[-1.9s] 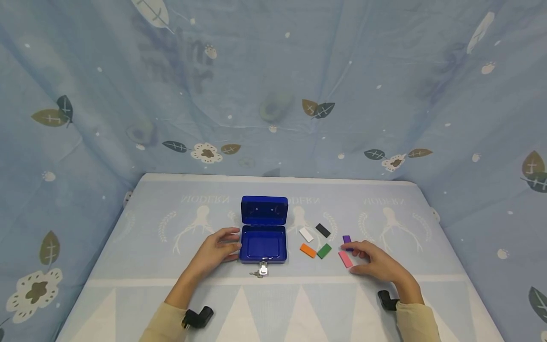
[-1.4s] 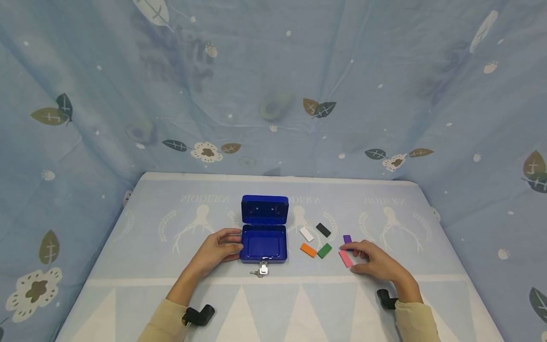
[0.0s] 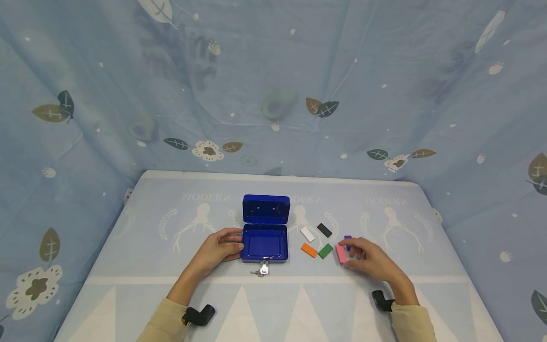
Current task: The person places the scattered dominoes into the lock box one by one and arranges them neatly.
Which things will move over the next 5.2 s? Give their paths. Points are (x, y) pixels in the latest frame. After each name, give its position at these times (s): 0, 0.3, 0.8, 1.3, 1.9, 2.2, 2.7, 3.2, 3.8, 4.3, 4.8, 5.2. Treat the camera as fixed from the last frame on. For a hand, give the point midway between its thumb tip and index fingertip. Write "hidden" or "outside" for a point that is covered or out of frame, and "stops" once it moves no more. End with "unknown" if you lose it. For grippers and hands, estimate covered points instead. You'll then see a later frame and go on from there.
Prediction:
pink domino: (342, 254) (336, 253) (326, 250) (313, 247) (300, 243) (291, 241) (277, 238) (261, 236) (249, 241) (248, 243) stops
right hand: (340, 256) (334, 254) (324, 252) (311, 250) (298, 246) (289, 244) (275, 240) (259, 238) (246, 243) stops

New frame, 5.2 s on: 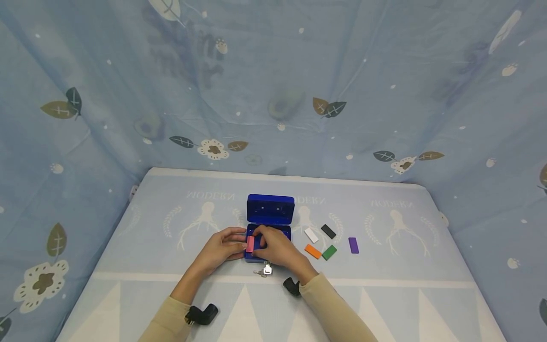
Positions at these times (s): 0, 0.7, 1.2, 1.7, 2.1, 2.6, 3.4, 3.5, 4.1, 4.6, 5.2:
right hand: (250, 245) (263, 245) (278, 247) (295, 251) (308, 252) (322, 252) (330, 255) (330, 255) (330, 255) (329, 253) (317, 250)

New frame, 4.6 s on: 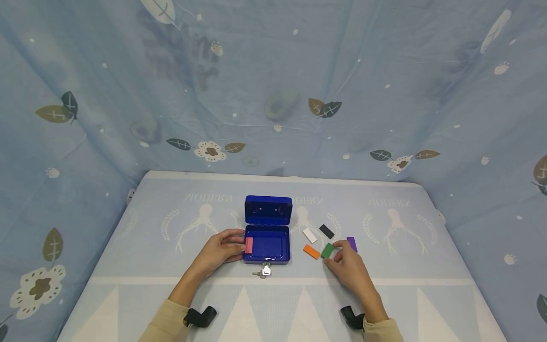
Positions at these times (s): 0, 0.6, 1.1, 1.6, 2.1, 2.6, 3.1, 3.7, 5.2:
green domino: (327, 251) (317, 249) (303, 247) (291, 243) (280, 239) (265, 238) (256, 241) (255, 245) (256, 245)
right hand: (327, 253) (316, 250) (302, 250) (291, 246) (279, 241) (264, 239) (255, 242) (255, 247) (274, 243)

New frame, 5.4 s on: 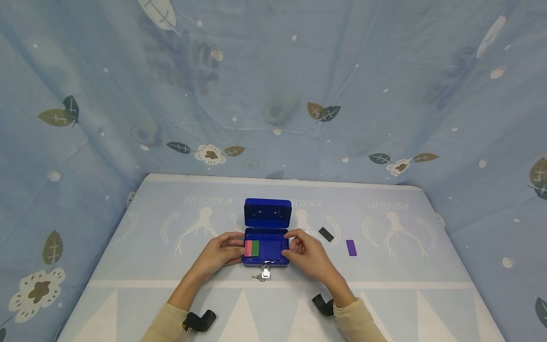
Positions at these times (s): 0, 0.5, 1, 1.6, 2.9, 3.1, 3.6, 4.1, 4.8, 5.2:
purple domino: (351, 248) (351, 248) (351, 248) (351, 248) (351, 248) (349, 248) (342, 248) (328, 253) (311, 258) (301, 256)
right hand: (282, 246) (305, 250) (329, 253) (350, 250) (350, 250) (349, 250) (341, 250) (327, 255) (310, 260) (300, 259)

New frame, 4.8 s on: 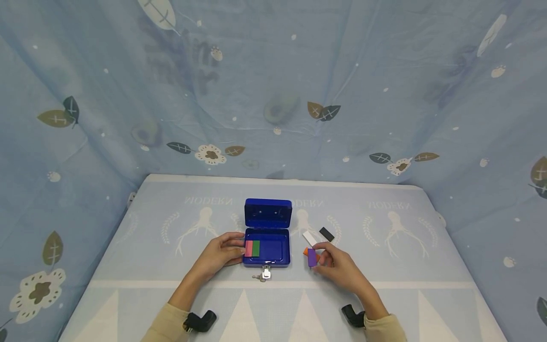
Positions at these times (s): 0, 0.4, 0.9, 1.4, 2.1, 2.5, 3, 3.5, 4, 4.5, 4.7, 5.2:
purple domino: (312, 257) (301, 256) (284, 248) (269, 244) (263, 247) stops
right hand: (310, 260) (301, 259) (282, 251) (268, 245) (262, 249) (262, 249) (266, 245) (280, 244) (299, 243) (315, 240) (322, 236) (328, 233)

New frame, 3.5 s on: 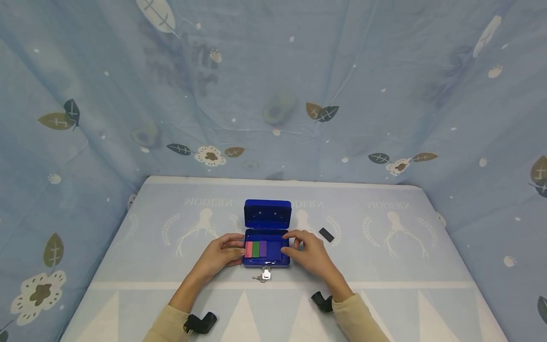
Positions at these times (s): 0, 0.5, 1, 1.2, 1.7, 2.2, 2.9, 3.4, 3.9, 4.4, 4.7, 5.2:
black domino: (327, 235) (327, 235) (327, 235) (327, 235) (327, 235) (327, 234) (327, 233) (326, 233) (320, 238) (308, 243) (299, 245) (284, 245)
right hand: (280, 245) (299, 244) (315, 240) (322, 236) (327, 233) (325, 235) (326, 235) (325, 235) (320, 241) (309, 246) (299, 249) (281, 248)

